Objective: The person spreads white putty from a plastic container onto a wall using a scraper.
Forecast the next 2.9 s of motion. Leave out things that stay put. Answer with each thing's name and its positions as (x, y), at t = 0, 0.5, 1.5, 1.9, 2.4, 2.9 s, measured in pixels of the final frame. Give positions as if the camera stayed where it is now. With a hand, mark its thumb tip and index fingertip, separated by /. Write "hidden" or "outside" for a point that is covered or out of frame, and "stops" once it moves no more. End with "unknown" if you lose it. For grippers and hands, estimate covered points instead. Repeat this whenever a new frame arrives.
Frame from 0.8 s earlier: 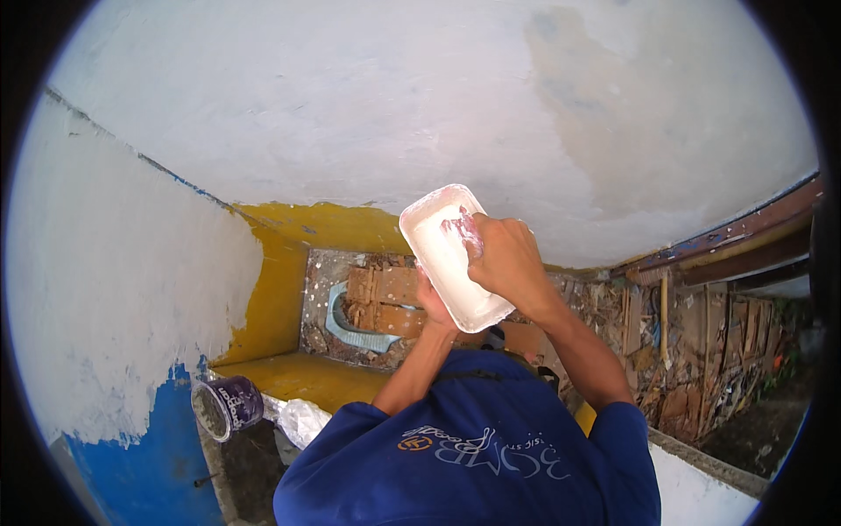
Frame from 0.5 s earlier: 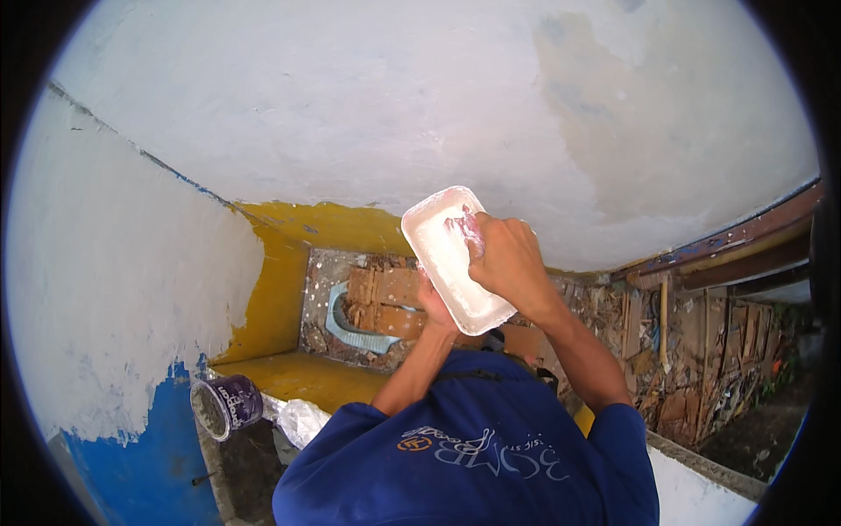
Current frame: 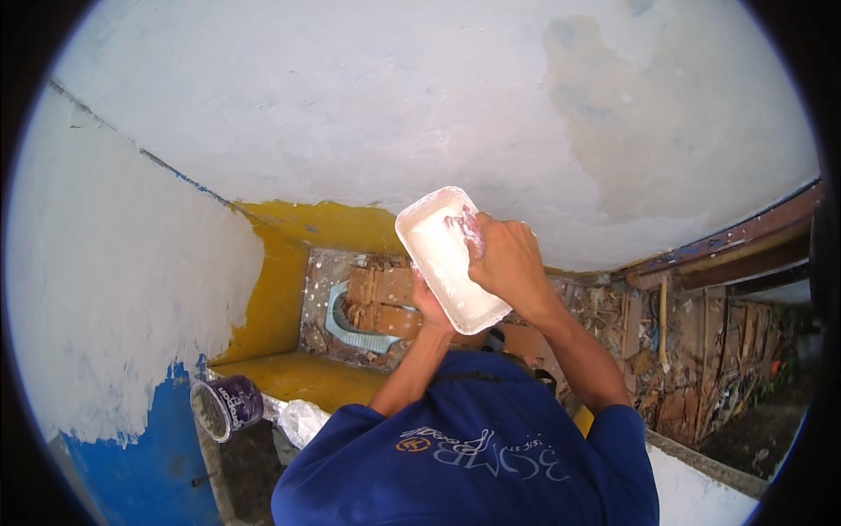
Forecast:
white plastic putty container: (452, 260) (451, 259) (455, 264) (465, 249) (474, 246) (472, 255)
red putty scraper: (470, 233) (473, 246) (470, 251) (500, 233) (518, 244) (524, 250)
left hand: (413, 263)/(444, 234) (413, 262)/(445, 236) (415, 264)/(445, 243) (424, 249)/(460, 227) (426, 244)/(461, 224) (425, 254)/(459, 234)
right hand: (474, 248)/(478, 238) (479, 261)/(475, 247) (477, 266)/(475, 250) (506, 240)/(507, 227) (534, 242)/(524, 231) (533, 247)/(525, 238)

